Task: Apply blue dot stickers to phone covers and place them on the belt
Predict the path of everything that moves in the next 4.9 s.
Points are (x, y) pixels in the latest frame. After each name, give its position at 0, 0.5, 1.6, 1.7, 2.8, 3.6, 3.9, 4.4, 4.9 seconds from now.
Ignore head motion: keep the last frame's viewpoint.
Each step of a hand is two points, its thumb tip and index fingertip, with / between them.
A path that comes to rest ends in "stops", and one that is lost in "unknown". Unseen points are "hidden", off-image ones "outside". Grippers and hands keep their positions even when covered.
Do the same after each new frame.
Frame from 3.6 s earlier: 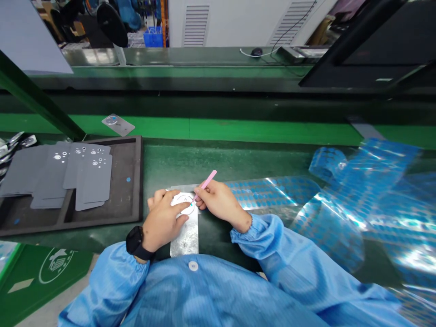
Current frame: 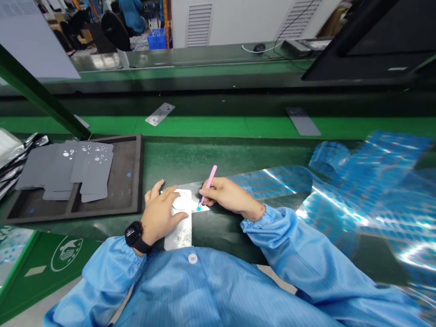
pink tweezers: (209, 183) (196, 178) (195, 178) (195, 178) (182, 181) (222, 146) (220, 180) (212, 177) (211, 178)
grey and silver phone cover: (179, 221) (182, 220) (181, 219) (181, 219) (174, 216) (141, 113) stops
grey and silver phone cover: (95, 178) (95, 178) (95, 178) (95, 178) (95, 178) (95, 177) (126, 178) (182, 212) (187, 216)
blue dot sticker: (200, 204) (186, 202) (186, 201) (186, 201) (183, 197) hidden hidden hidden hidden
left hand: (184, 214)/(179, 196) (188, 217)/(180, 200) (189, 218)/(186, 205) (188, 218)/(186, 205) (183, 208)/(175, 199) (92, 165)/(92, 160) (109, 181)/(115, 171) (173, 207)/(174, 200) (184, 211)/(182, 195)
right hand: (196, 192)/(201, 197) (185, 186)/(188, 193) (185, 188)/(187, 194) (186, 188)/(187, 193) (182, 185)/(182, 183) (214, 157)/(210, 160) (208, 182)/(208, 188) (204, 185)/(204, 189) (202, 187)/(204, 192)

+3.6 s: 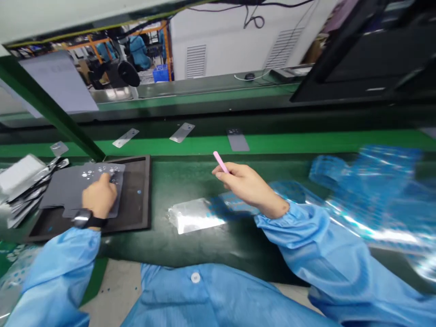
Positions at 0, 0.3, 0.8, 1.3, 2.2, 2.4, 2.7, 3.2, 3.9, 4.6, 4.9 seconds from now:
pink tweezers: (221, 163) (223, 194) (216, 192) (215, 193) (202, 190) (202, 189) (202, 189) (205, 189) (192, 198) (204, 126) (216, 126)
grey and silver phone cover: (109, 193) (138, 194) (190, 227) (194, 231) (195, 233) (195, 233) (195, 233) (195, 232) (196, 233) (199, 156) (190, 131)
grey and silver phone cover: (238, 140) (238, 140) (238, 140) (238, 140) (238, 140) (238, 140) (238, 140) (238, 140) (238, 140) (238, 140) (169, 135)
blue dot sticker: hidden hidden hidden (209, 216) (194, 212) (194, 212) (194, 212) (194, 212) (198, 175) (202, 143) hidden
left hand: (107, 183)/(106, 178) (124, 197)/(128, 187) (180, 222)/(181, 215) (191, 226)/(188, 210) (194, 230)/(189, 220) (194, 230)/(189, 220) (193, 229)/(192, 218) (191, 227)/(195, 217) (191, 226)/(194, 214) (175, 183)/(176, 179) (172, 145)/(166, 139)
right hand: (215, 174)/(213, 176) (212, 196)/(212, 202) (208, 200)/(209, 203) (207, 202)/(210, 206) (194, 198)/(195, 201) (194, 198)/(195, 202) (193, 199)/(195, 201) (196, 195)/(198, 198) (197, 208)/(192, 206) (198, 142)/(198, 143) (209, 136)/(210, 134)

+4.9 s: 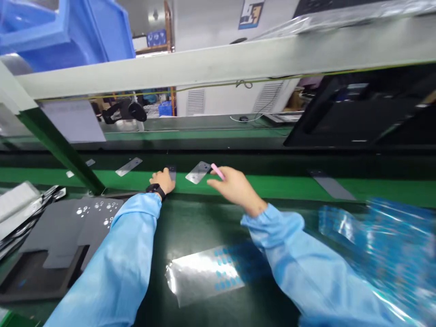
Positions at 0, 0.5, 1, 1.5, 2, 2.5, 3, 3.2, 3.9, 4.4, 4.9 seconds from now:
pink tweezers: (218, 172) (242, 237) (224, 249) (219, 248) (218, 245) (206, 237) (207, 238) (206, 238) (207, 238) (192, 241) (205, 172)
grey and silver phone cover: (171, 174) (173, 179) (182, 284) (185, 287) (187, 300) (187, 296) (186, 293) (186, 293) (187, 294) (181, 303) (178, 193)
blue dot sticker: hidden hidden hidden hidden (208, 274) (194, 267) (194, 266) (194, 266) hidden hidden hidden
left hand: (173, 183)/(168, 175) (164, 182)/(166, 176) (174, 284)/(175, 275) (184, 285)/(184, 259) (191, 291)/(188, 259) (194, 295)/(190, 273) (195, 296)/(191, 274) (194, 296)/(193, 272) (193, 295)/(196, 270) (198, 295)/(196, 272) (114, 236)/(106, 234)
right hand: (211, 181)/(212, 178) (230, 237)/(229, 249) (212, 257)/(214, 262) (209, 256)/(211, 263) (202, 251)/(209, 259) (195, 245)/(199, 254) (195, 246)/(198, 254) (195, 246)/(197, 254) (207, 248)/(203, 254) (196, 260)/(195, 258) (198, 186)/(199, 185)

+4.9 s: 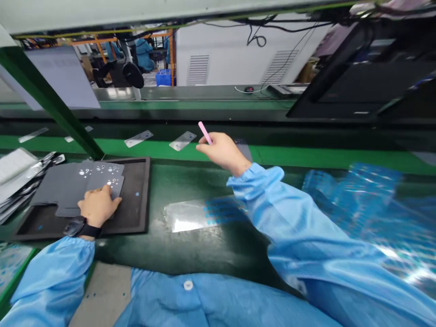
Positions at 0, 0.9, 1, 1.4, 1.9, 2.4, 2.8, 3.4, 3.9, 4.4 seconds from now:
pink tweezers: (205, 134) (214, 190) (214, 190) (214, 189) (216, 191) (212, 190) (213, 190) (211, 191) (206, 192) (206, 193)
grey and silver phone cover: (108, 195) (189, 226) (190, 227) (191, 231) stops
blue dot sticker: hidden hidden hidden hidden hidden hidden (206, 211) (193, 209) (193, 213) (193, 214)
left hand: (118, 194)/(111, 193) (178, 220)/(182, 217) (180, 222)/(183, 218) (187, 222)/(185, 209) (190, 226)/(188, 212) (208, 234)/(209, 222) (208, 233)/(210, 219) (187, 219)/(185, 209) (189, 227)/(188, 215) (189, 227)/(188, 217)
right hand: (198, 147)/(199, 147) (204, 195)/(207, 198) (204, 196)/(207, 199) (203, 195)/(208, 199) (205, 197)/(208, 201) (203, 200)/(206, 203) (202, 196)/(208, 201) (197, 196)/(202, 200) (195, 200)/(198, 203) (195, 201)/(198, 204)

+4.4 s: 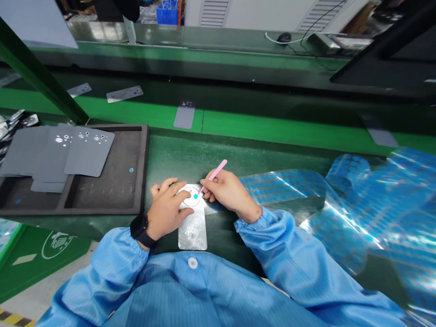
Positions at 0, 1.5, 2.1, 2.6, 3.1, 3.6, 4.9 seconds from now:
pink tweezers: (214, 174) (227, 171) (195, 158) (252, 122) (253, 176) (228, 177) (210, 172)
grey and silver phone cover: (192, 217) (194, 217) (195, 205) (180, 102) stops
grey and silver phone cover: (185, 114) (185, 114) (185, 114) (148, 102) (162, 142) (181, 198) (187, 216)
blue dot sticker: (196, 196) hidden (194, 181) hidden hidden hidden hidden
left hand: (190, 209)/(189, 199) (187, 209)/(194, 200) (183, 196)/(186, 189) (154, 111)/(147, 104) unknown
right hand: (199, 182)/(203, 186) (214, 172)/(215, 179) (193, 168)/(194, 167) (238, 132)/(236, 135) (237, 177)/(234, 186) (215, 183)/(217, 188) (195, 178)/(198, 186)

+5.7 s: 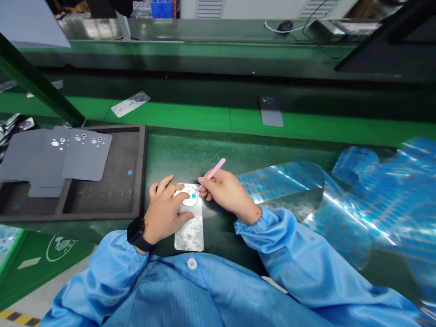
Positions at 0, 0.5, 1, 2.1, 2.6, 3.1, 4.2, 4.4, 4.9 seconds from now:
pink tweezers: (212, 174) (211, 173) (210, 174) (210, 173) (189, 177) hidden (239, 171) (232, 174) (233, 176)
grey and silver phone cover: (189, 218) (189, 218) (190, 218) (192, 217) (193, 219) (143, 109) stops
grey and silver phone cover: (270, 111) (270, 111) (270, 111) (270, 111) (270, 111) hidden (187, 212) (182, 214) (185, 209)
white phone cover with blue camera ring: hidden hidden hidden hidden hidden hidden (44, 203) (44, 203) (77, 197)
left hand: (189, 214)/(190, 199) (189, 214)/(190, 199) (189, 214)/(192, 201) (188, 212)/(193, 198) (187, 204)/(185, 191) (175, 188)/(176, 194) (185, 194)/(183, 171) (183, 197)/(184, 182) (66, 208)/(58, 183)
right hand: (196, 179)/(200, 185) (198, 180)/(200, 185) (198, 180)/(200, 186) (207, 179)/(205, 188) (191, 185)/(190, 179) unknown

